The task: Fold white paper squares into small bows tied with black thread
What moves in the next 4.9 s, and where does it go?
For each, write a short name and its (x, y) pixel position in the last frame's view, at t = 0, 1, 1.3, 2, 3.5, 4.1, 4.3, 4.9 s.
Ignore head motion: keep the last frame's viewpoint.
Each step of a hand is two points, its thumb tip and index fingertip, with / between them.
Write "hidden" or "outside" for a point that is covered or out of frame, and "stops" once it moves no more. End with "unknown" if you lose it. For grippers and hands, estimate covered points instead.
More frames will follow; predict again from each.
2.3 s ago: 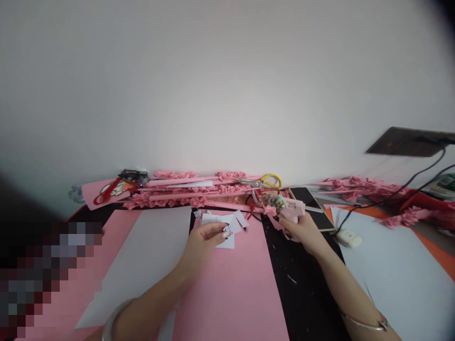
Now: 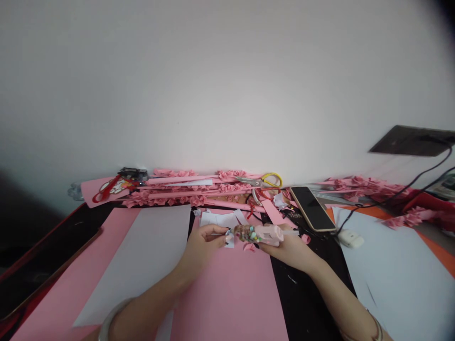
pink hot glue gun: (264, 234) (279, 208) (278, 209) (279, 216) stops
small folded white paper bow: (229, 236) (228, 235) (228, 236) (235, 245) stops
left hand: (231, 236)/(230, 233) (230, 235)/(229, 232) (232, 236)/(230, 233) (237, 248)/(238, 241) (237, 248)/(242, 243) (237, 248)/(240, 239) (236, 248)/(240, 238) (237, 245)/(243, 234)
right hand: (259, 242)/(257, 245) (282, 218)/(285, 203) (281, 221)/(285, 204) (247, 250)/(239, 240) (245, 250)/(240, 245) (246, 246)/(243, 244) (248, 245)/(244, 243) (248, 242)/(245, 241)

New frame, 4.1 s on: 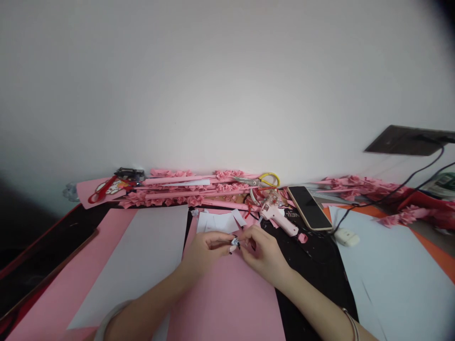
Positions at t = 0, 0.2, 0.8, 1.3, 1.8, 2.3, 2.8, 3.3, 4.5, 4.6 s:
left hand: (235, 248)/(237, 239) (234, 248)/(237, 238) (235, 245)/(241, 234) (235, 245)/(241, 237) (235, 247)/(243, 242) (236, 247)/(242, 244) (235, 248)/(241, 246) (239, 253)/(242, 249) (235, 249)/(238, 248) (236, 250)/(238, 247)

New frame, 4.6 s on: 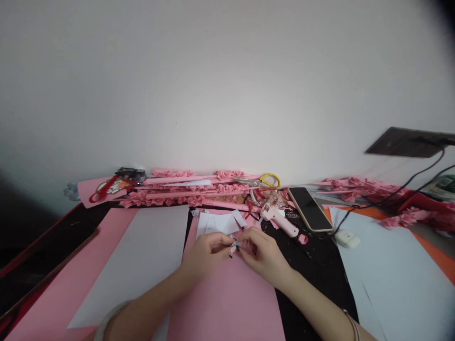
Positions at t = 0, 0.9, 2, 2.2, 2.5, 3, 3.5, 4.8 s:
left hand: (236, 250)/(238, 248) (235, 251)/(238, 250) (236, 251)/(239, 249) (235, 251)/(239, 249) (235, 252)/(239, 250) (236, 251)/(239, 250) (236, 251)/(239, 250) (234, 243)/(238, 237)

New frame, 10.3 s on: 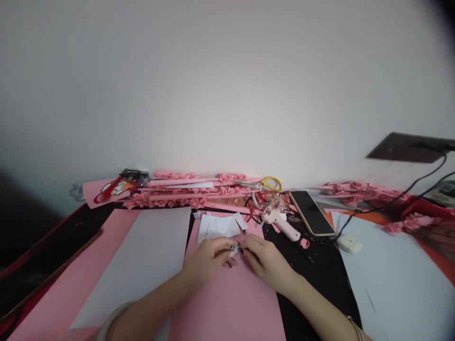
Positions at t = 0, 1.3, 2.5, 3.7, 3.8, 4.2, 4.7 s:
small folded white paper bow: (235, 249) (234, 250) (235, 250) (216, 224) (215, 222) (200, 208) (200, 209)
left hand: (234, 253)/(243, 248) (234, 254)/(244, 248) (234, 253)/(244, 248) (217, 225)/(221, 217) (216, 224)/(218, 216) (201, 209)/(201, 202) (201, 209)/(202, 202)
right hand: (247, 252)/(241, 255) (247, 251)/(241, 254) (246, 251)/(240, 255) (242, 250)/(230, 237) (244, 247)/(231, 238) (250, 244)/(236, 237) (253, 243)/(238, 235)

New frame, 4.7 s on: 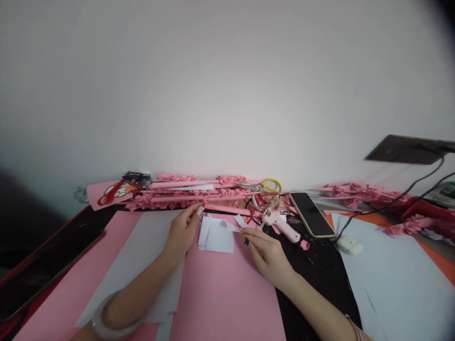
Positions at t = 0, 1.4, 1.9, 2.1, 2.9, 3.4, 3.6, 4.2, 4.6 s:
white paper square: (221, 241) (234, 242) (238, 237) (238, 237) (232, 240) (233, 240) (233, 241) (234, 253) (234, 256)
left hand: (201, 210)/(203, 203) (227, 237)/(231, 226) (232, 240)/(236, 233) (233, 241)/(237, 235) (227, 231)/(235, 235) (235, 241)/(239, 241) (236, 243)/(238, 246) (235, 247)/(235, 247) (234, 249)/(226, 255)
right hand: (252, 244)/(238, 236) (255, 256)/(248, 258) (252, 243)/(254, 216) (253, 240)/(256, 216) (246, 253)/(232, 233) (247, 251)/(234, 233) (249, 246)/(243, 238) (244, 252)/(243, 259) (244, 251)/(256, 263)

